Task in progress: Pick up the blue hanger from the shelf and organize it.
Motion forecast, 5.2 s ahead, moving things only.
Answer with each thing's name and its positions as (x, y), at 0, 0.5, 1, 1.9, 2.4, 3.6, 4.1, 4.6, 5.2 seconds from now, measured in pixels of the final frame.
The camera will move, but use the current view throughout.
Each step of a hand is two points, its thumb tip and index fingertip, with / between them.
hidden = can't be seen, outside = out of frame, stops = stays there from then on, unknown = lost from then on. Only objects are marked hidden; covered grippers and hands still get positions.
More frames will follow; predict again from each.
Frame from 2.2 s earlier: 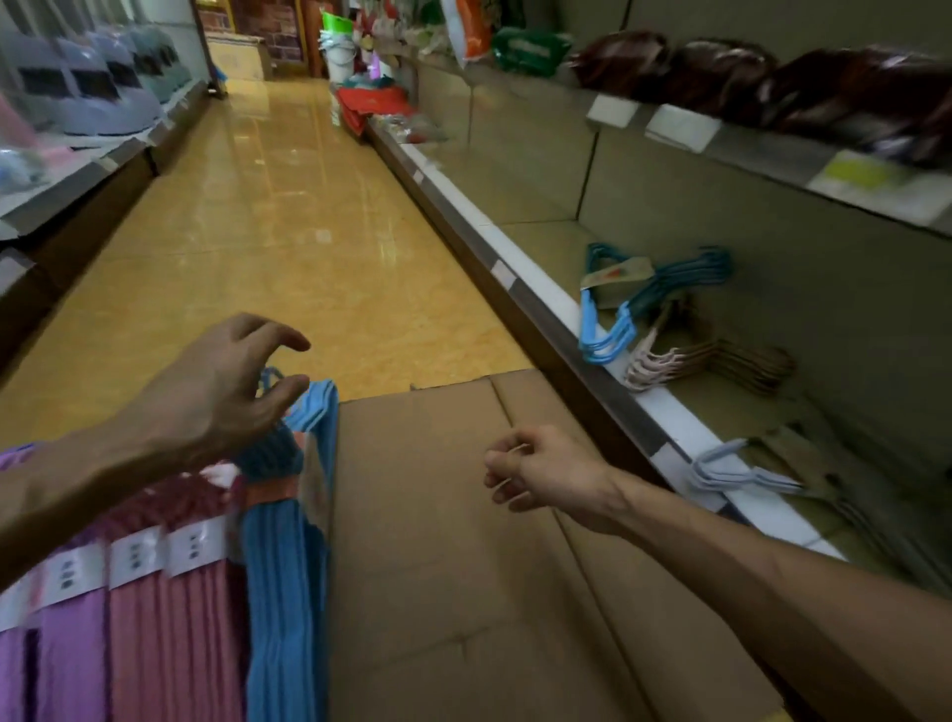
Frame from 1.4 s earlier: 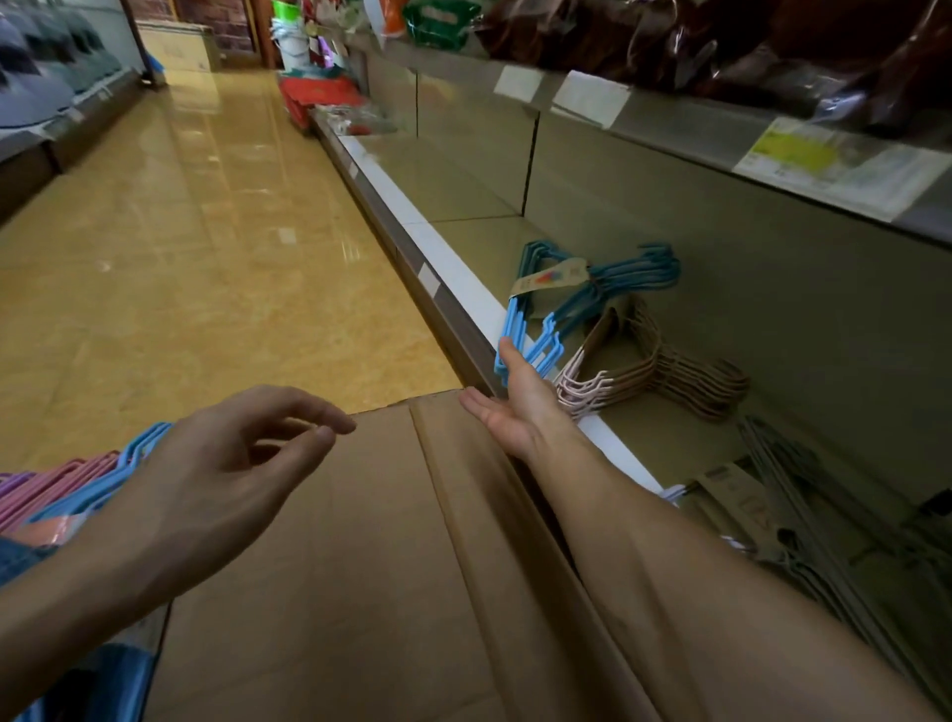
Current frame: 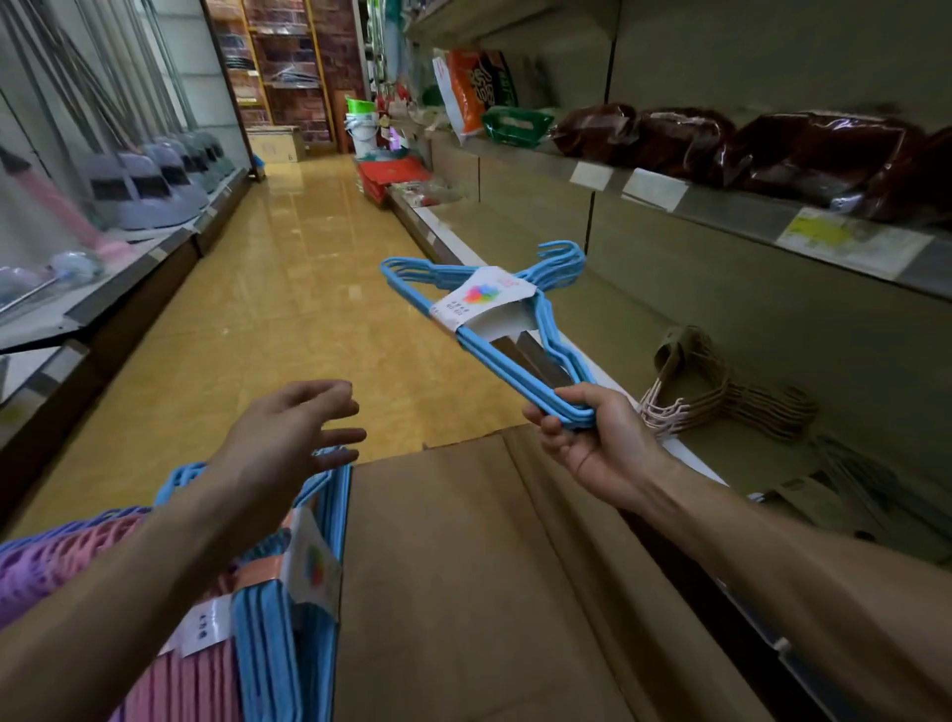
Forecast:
blue hanger bundle: (498, 310) (312, 379) (263, 381) (346, 397) (420, 444) (377, 557) (353, 591) (344, 603) (350, 568)
left hand: (350, 390)/(353, 389) (172, 320)/(211, 365) (83, 334)/(140, 346) (203, 302)/(238, 337) (325, 282)/(351, 322) (344, 404)/(306, 446) (302, 463)/(282, 437) (285, 455)/(271, 443) (352, 409)/(361, 397)
right hand: (554, 397)/(531, 396) (492, 488)/(478, 460) (462, 589)/(430, 524) (373, 423)/(422, 437) (381, 462)/(418, 475) (355, 640)/(347, 597) (340, 644)/(333, 616) (319, 649)/(320, 623) (443, 620)/(438, 612)

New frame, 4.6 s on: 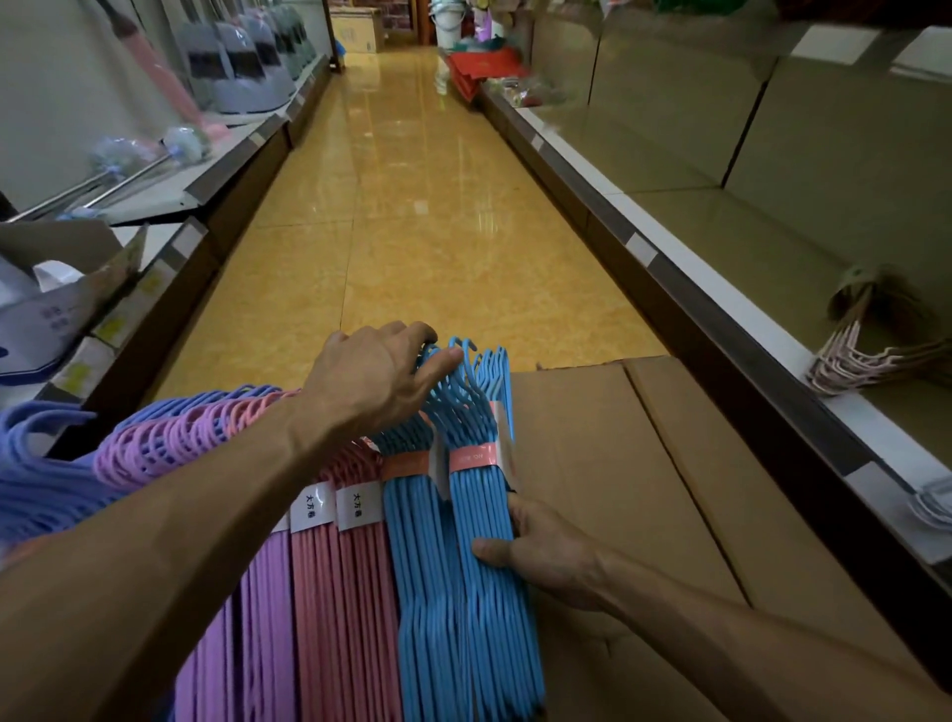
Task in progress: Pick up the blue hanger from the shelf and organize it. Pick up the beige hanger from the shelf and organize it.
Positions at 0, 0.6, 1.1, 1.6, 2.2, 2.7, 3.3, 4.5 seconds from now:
beige hanger bundle: (878, 339) (878, 339) (878, 339) (881, 344) (880, 347) (901, 321) (742, 347) (695, 369)
left hand: (462, 349)/(430, 336) (561, 303)/(562, 293) (741, 311)/(749, 303) (773, 357)/(790, 342) (776, 371)/(791, 358) (762, 358)/(773, 342) (656, 257)/(570, 268) (644, 285)/(616, 281)
right hand: (469, 544)/(465, 520) (609, 541)/(598, 532) (881, 401)/(869, 416) (915, 323)/(894, 358) (937, 347)/(905, 354) outside (868, 376)/(839, 391) (818, 337)/(815, 373)

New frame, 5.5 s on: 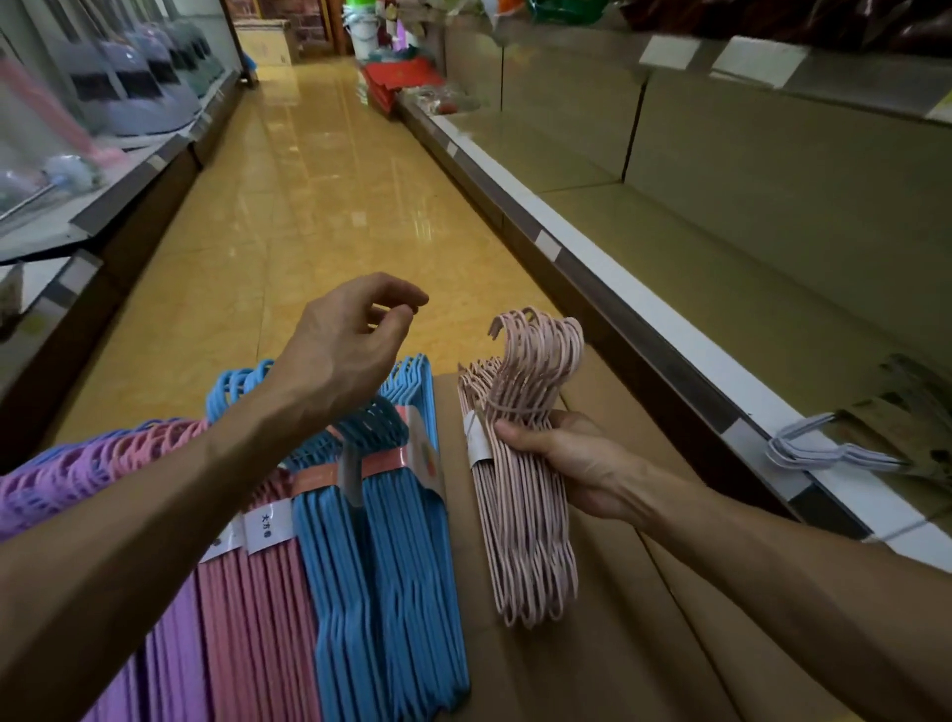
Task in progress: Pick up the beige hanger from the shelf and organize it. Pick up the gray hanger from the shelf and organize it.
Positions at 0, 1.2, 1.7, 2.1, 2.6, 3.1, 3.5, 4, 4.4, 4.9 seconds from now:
beige hanger bundle: (518, 454) (476, 497) (480, 507) stops
gray hanger bundle without label: (919, 402) (919, 402) (919, 402) (919, 402) outside outside outside (759, 344) (678, 348) (603, 402)
left hand: (405, 298)/(428, 291) (417, 360)/(439, 358) (524, 336)/(556, 336) (727, 323)/(764, 320) (893, 341)/(940, 331) (849, 358)/(880, 347) (836, 348)/(842, 344) (730, 234)/(724, 264) (588, 208)/(623, 241) (496, 219)/(543, 254)
right hand: (499, 434)/(493, 428) (455, 475)/(486, 455) (622, 477)/(616, 465) (898, 461)/(895, 456) outside outside outside (857, 473)/(920, 403) (779, 452)/(811, 354) (722, 323)/(672, 356)

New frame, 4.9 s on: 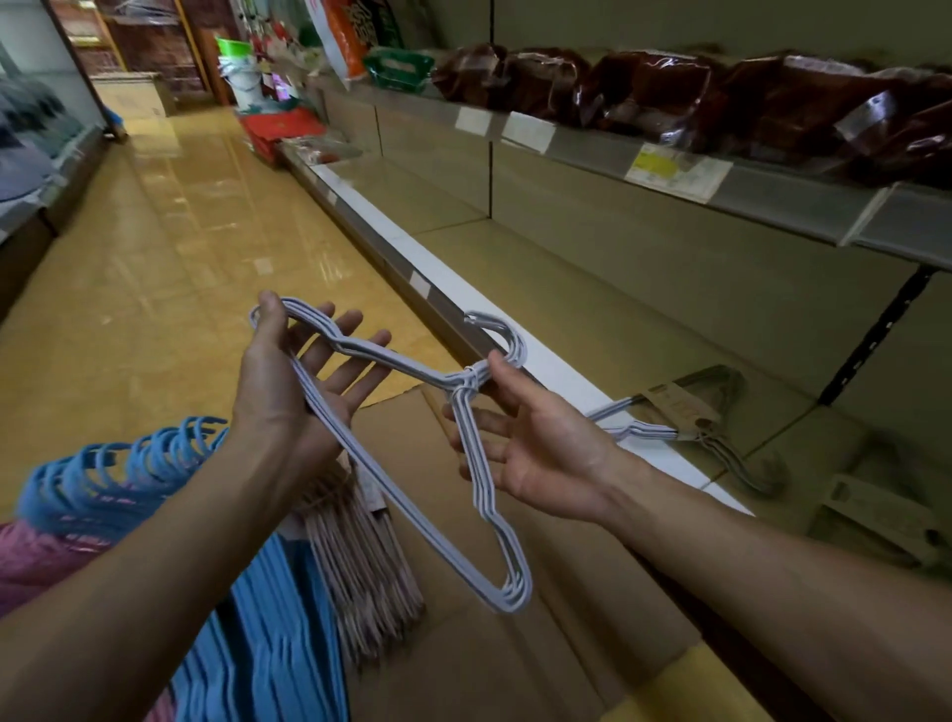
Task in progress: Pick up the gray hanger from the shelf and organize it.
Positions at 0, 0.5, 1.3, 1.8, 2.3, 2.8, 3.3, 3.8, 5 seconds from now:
gray hanger bundle without label: (424, 432) (417, 428) (424, 484) (388, 507) (400, 528) stops
gray hanger bundle with label: (681, 411) (681, 411) (681, 411) (681, 411) (681, 411) (681, 411) (682, 411) (669, 402) (516, 415)
left hand: (279, 292)/(342, 313) (279, 292)/(309, 320) (293, 363)/(317, 368) (282, 369)/(306, 371) (291, 361)/(315, 365) (404, 360)/(426, 363) (551, 361)/(569, 363) (572, 375)/(587, 374) (429, 336)/(461, 344)
right hand: (477, 357)/(451, 387) (464, 363)/(455, 362) (395, 444)/(411, 440) (345, 467)/(357, 447) (376, 469)/(380, 439) (560, 447)/(550, 438) (717, 453)/(747, 470) (739, 426)/(739, 433) (636, 386)/(624, 375)

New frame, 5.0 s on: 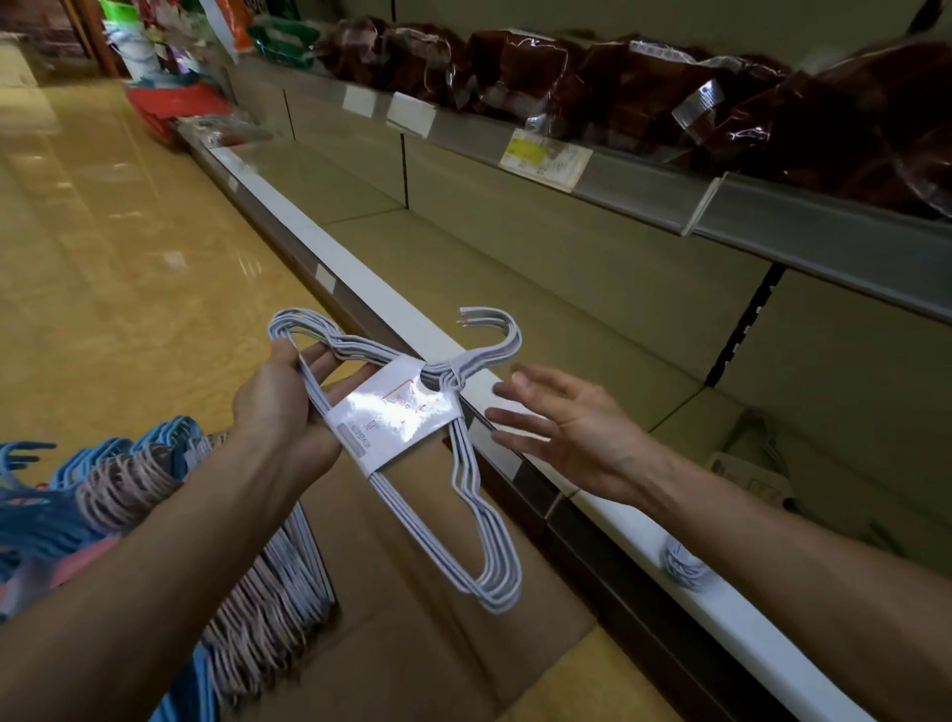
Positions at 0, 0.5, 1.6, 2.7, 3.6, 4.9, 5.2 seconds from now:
gray hanger bundle with label: (402, 417) (388, 450) (311, 506) (303, 526) stops
gray hanger bundle with label: (748, 479) (748, 479) (748, 479) (748, 479) (737, 491) (407, 465) (384, 468)
left hand: (288, 337)/(335, 344) (295, 349)/(329, 375) (95, 365)/(139, 370) (257, 348)/(281, 353) (642, 436)/(655, 441) (362, 317)/(397, 360) (320, 337)/(356, 358)
right hand: (513, 382)/(510, 369) (448, 407)/(435, 391) (271, 474)/(264, 461) (385, 483)/(383, 467) (801, 548)/(787, 488) (490, 461)/(466, 421) (467, 453)/(446, 421)

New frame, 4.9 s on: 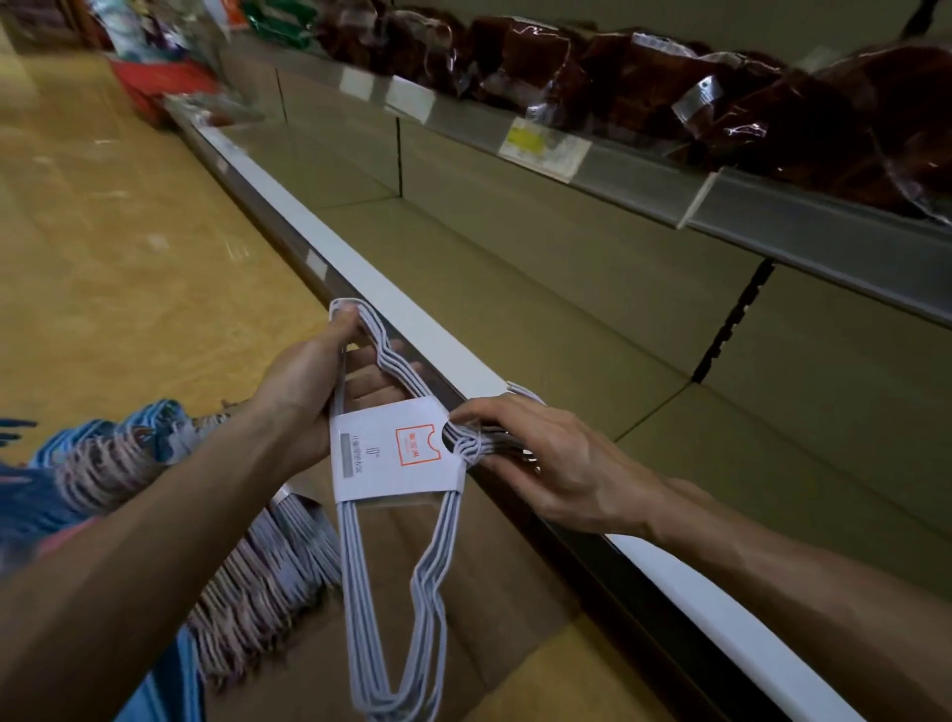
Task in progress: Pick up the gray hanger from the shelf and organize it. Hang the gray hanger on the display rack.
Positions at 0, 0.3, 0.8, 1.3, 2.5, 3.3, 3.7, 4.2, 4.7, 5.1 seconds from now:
gray hanger bundle with label: (399, 451) (370, 453) (305, 429) (309, 416) (304, 498) (217, 475) (149, 468) stops
left hand: (357, 301)/(391, 345) (314, 320)/(350, 342) (199, 306)/(256, 323) (197, 283)/(227, 304) (5, 368)/(43, 354) outside outside outside outside outside
right hand: (483, 447)/(460, 407) (460, 439)/(440, 407) (384, 446)/(344, 469) (349, 452)/(320, 420) (305, 498)/(310, 464) (208, 519)/(228, 526) (43, 576)/(104, 566) outside outside outside

